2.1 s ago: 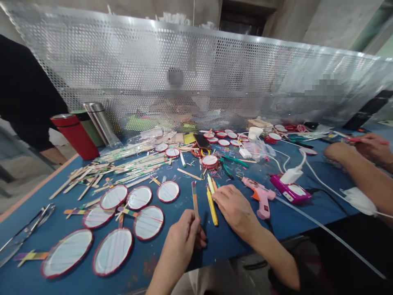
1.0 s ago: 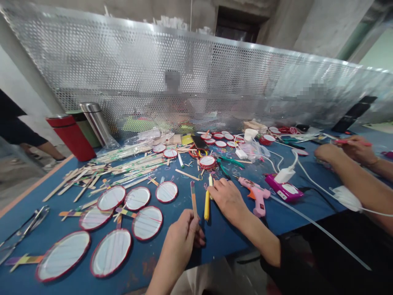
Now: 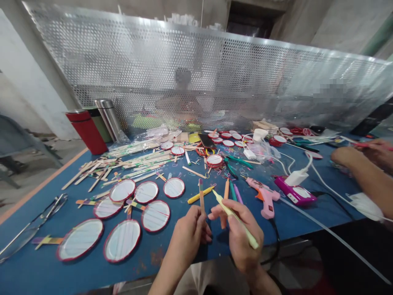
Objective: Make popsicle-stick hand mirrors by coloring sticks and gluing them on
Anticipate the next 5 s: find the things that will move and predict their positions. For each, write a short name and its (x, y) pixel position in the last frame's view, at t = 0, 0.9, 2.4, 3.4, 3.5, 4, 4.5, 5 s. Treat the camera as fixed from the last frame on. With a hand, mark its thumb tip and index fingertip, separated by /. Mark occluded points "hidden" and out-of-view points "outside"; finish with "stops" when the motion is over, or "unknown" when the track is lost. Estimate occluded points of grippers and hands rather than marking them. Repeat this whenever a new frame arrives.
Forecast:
pale yellow highlighter: (236, 219) (224, 224) (224, 223) (225, 224) (226, 223) (222, 222) (225, 224) (224, 221)
right hand: (228, 212)/(222, 205) (213, 213)/(212, 212) (213, 209)/(211, 211) (214, 212)/(211, 213) (214, 211)/(212, 211) (212, 212)/(210, 211) (214, 212)/(212, 215) (214, 210)/(211, 210)

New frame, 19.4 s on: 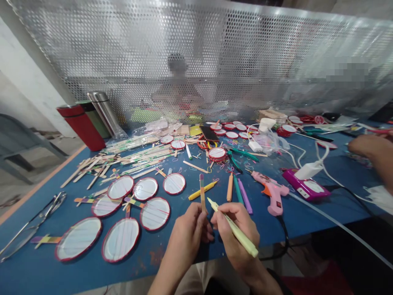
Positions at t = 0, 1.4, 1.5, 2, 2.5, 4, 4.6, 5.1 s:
right hand: (220, 212)/(218, 213) (215, 216)/(214, 213) (217, 215)/(215, 213) (219, 212)/(216, 202) (222, 212)/(218, 205) (222, 213)/(218, 212) (223, 214)/(219, 216) (223, 213)/(220, 215)

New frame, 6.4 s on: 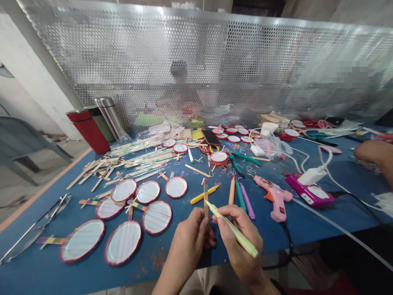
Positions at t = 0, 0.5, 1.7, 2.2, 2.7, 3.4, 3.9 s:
pale yellow highlighter: (232, 229) (234, 231) (233, 228) (234, 230) (234, 230) (237, 228) (254, 198)
right hand: (222, 217)/(218, 216) (222, 217)/(219, 219) (223, 216)/(220, 217) (224, 217)/(220, 218) (224, 218)/(221, 217) (226, 219)/(223, 214) (258, 198)/(244, 190)

